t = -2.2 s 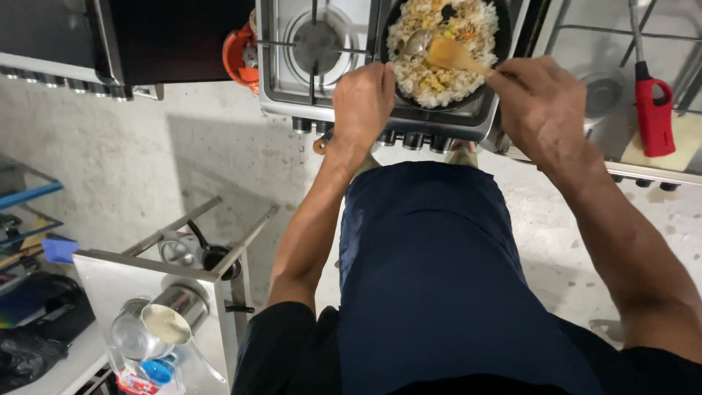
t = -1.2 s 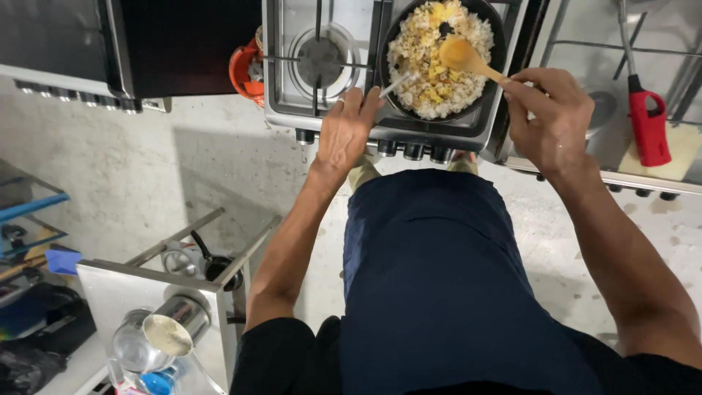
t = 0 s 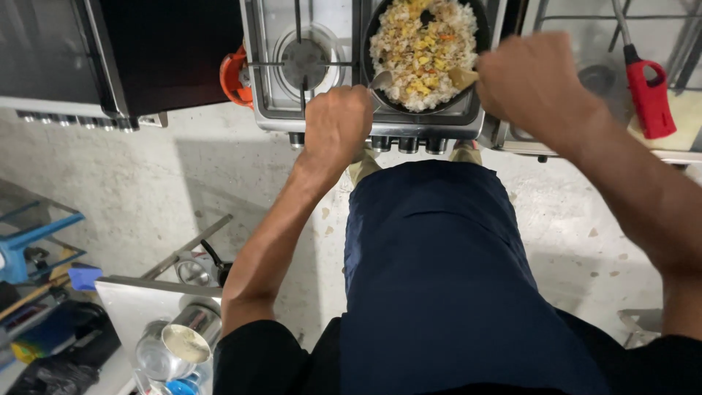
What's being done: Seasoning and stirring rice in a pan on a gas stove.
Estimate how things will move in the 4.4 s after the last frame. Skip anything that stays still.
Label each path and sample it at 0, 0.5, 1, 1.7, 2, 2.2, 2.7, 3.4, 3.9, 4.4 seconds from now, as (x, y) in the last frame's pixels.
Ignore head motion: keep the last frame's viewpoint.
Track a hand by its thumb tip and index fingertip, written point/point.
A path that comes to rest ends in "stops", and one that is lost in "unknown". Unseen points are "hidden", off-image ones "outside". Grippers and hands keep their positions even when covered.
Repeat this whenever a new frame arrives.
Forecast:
wooden spoon: (469, 78) (453, 79) (456, 37) (454, 36) (449, 63) (463, 60) (447, 95) (454, 84) (454, 27) (454, 55)
metal spoon: (375, 84) (387, 85) (388, 50) (384, 50) (370, 52) (366, 69) (382, 87) (383, 90) (384, 55) (375, 51)
left hand: (361, 102)/(358, 110) (380, 92)/(373, 110) (379, 57)/(372, 76) (373, 68)/(367, 80) (357, 72)/(353, 82) (354, 84)/(351, 103) (372, 96)/(360, 114) (374, 97)/(365, 114) (371, 61)/(366, 79) (359, 59)/(358, 78)
right hand: (493, 74)/(517, 87) (468, 77)/(472, 69) (470, 36)/(480, 36) (476, 50)/(478, 52) (475, 73)/(478, 75) (500, 72)/(503, 64) (469, 93)/(476, 94) (473, 76)/(480, 72) (499, 30)/(498, 13) (482, 63)/(489, 70)

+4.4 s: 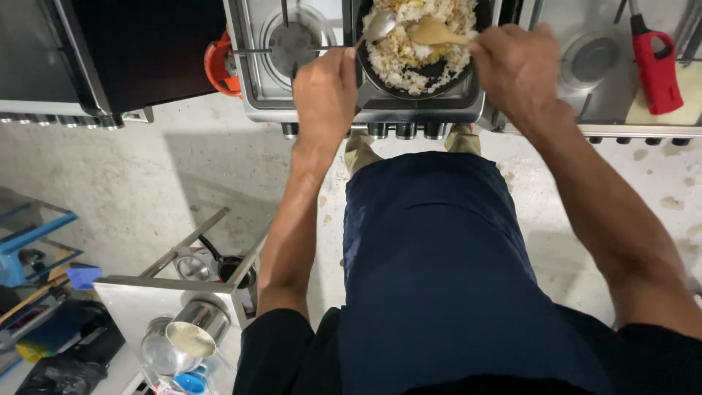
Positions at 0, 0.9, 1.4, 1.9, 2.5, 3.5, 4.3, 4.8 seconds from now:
wooden spoon: (450, 37) (469, 44) (478, 47) (473, 45) (465, 43) (462, 66) (458, 42) (458, 42)
metal spoon: (366, 36) (410, 86) (421, 85) (379, 44) (361, 39) (361, 68) (364, 33) (359, 28)
left hand: (350, 45)/(349, 65) (399, 95)/(389, 105) (403, 100)/(400, 101) (367, 64)/(361, 70) (345, 59)/(341, 57) (355, 90)/(347, 99) (356, 52)/(352, 64) (345, 52)/(341, 60)
right hand: (480, 45)/(486, 53) (535, 23)/outside (503, 44)/(507, 35) (565, 3)/outside (499, 49)/(502, 56) (497, 61)/(510, 66) (467, 43)/(473, 58) (492, 52)/(493, 52)

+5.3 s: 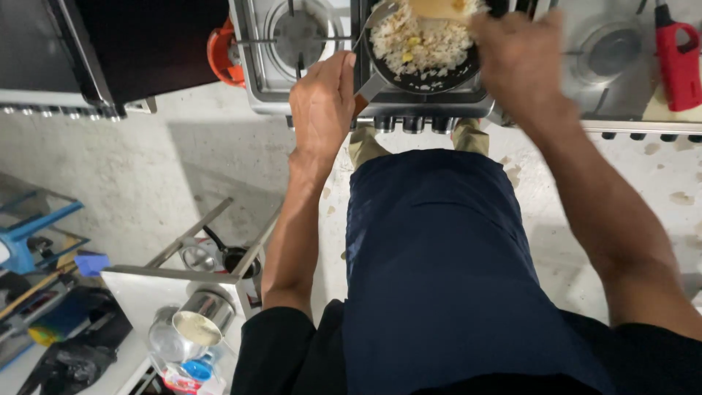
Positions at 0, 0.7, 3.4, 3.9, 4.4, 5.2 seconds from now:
wooden spoon: (450, 10) (483, 2) hidden (478, 25) hidden hidden
metal spoon: (363, 32) (351, 37) (378, 53) (376, 61) (358, 54) hidden
left hand: (350, 58)/(348, 59) (336, 68)/(332, 68) (369, 77)/(365, 65) (364, 85)/(360, 72) (350, 74)/(342, 67) (358, 39)/(356, 34)
right hand: (501, 37)/(484, 38) (530, 15)/(512, 5) unknown

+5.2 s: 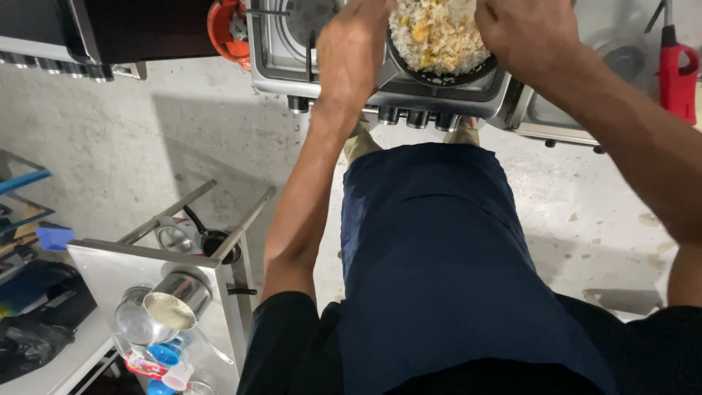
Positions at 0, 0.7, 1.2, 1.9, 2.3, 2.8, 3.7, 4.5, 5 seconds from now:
wooden spoon: hidden (454, 3) outside (431, 27) (529, 3) (564, 33) outside outside outside
metal spoon: hidden hidden (377, 1) (380, 22) (404, 41) (445, 25) outside outside outside
left hand: (384, 10)/(382, 4) (391, 6)/outside (368, 23)/(364, 23) (371, 46)/(363, 44) (387, 66)/(382, 55) (425, 50)/(425, 36) outside outside (422, 10)/outside
right hand: (506, 22)/(496, 2) (499, 21)/(489, 10) (510, 5)/outside (475, 30)/(461, 21) (560, 18)/(560, 16) (578, 62)/(577, 69) outside outside (622, 6)/(624, 5)

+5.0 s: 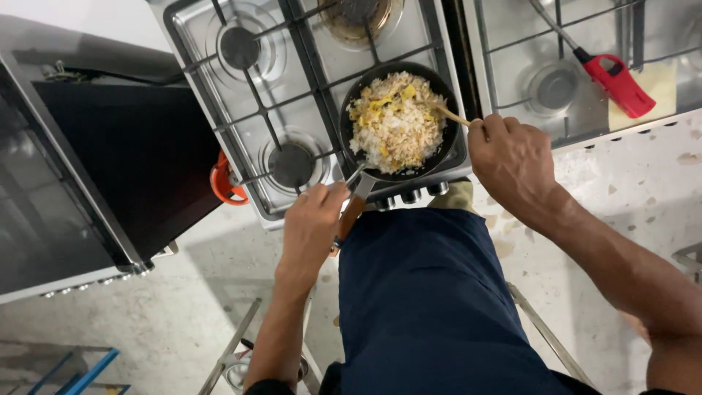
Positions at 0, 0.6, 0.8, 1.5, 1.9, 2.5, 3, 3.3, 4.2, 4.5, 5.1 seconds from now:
wooden spoon: (454, 117) (423, 158) (425, 151) (417, 107) (414, 107) (394, 129) (372, 135) (387, 153) (410, 166) (433, 141) (414, 155)
metal spoon: (354, 176) (365, 179) (363, 173) (345, 145) (341, 152) (325, 157) (328, 164) (328, 174) (338, 186) (344, 187) (360, 188)
left hand: (341, 198)/(342, 183) (361, 198)/(355, 185) (359, 194)/(353, 182) (341, 171)/(334, 157) (336, 174)/(330, 162) (322, 182)/(315, 172) (325, 186)/(318, 176) (323, 200)/(317, 188) (336, 207)/(327, 198) (339, 207)/(336, 197) (357, 204)/(353, 195)
right hand: (486, 136)/(487, 135) (434, 156)/(439, 158) (431, 150)/(438, 150) (443, 122)/(446, 125) (438, 128)/(436, 124) (424, 138)/(417, 138) (408, 157)/(398, 150) (422, 158)/(415, 158) (437, 161)/(434, 162) (464, 144)/(465, 147) (433, 152)/(436, 150)

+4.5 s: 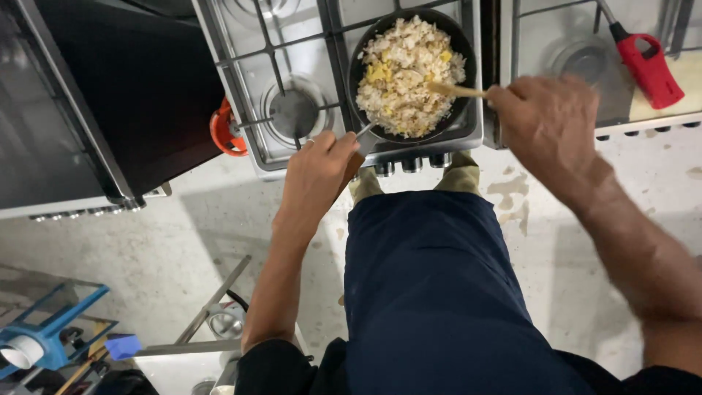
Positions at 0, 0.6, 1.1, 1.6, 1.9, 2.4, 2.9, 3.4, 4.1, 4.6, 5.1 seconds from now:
wooden spoon: (466, 92) (440, 110) (436, 49) (447, 73) (459, 81) (434, 84) (461, 88) (413, 105) (428, 115) (423, 115) (453, 91)
metal spoon: (364, 131) (381, 134) (362, 90) (355, 97) (350, 95) (381, 85) (352, 90) (350, 112) (353, 122) (355, 123) (360, 133)
left hand: (355, 151)/(353, 140) (374, 151)/(372, 141) (352, 122)/(352, 102) (348, 123)/(344, 110) (344, 118)/(340, 108) (373, 108)/(368, 97) (342, 112)/(338, 104) (343, 128)/(338, 121) (347, 138)/(342, 132) (349, 143)/(345, 137) (355, 145)/(352, 136)
right hand: (500, 98)/(500, 102) (462, 109)/(464, 107) (478, 58)/(471, 65) (473, 90)/(469, 89) (485, 89)/(479, 90) (468, 95)/(460, 96) (489, 88)/(482, 91) (453, 110)/(444, 111) (456, 121)/(451, 123) (452, 124)/(449, 126) (483, 100)/(477, 98)

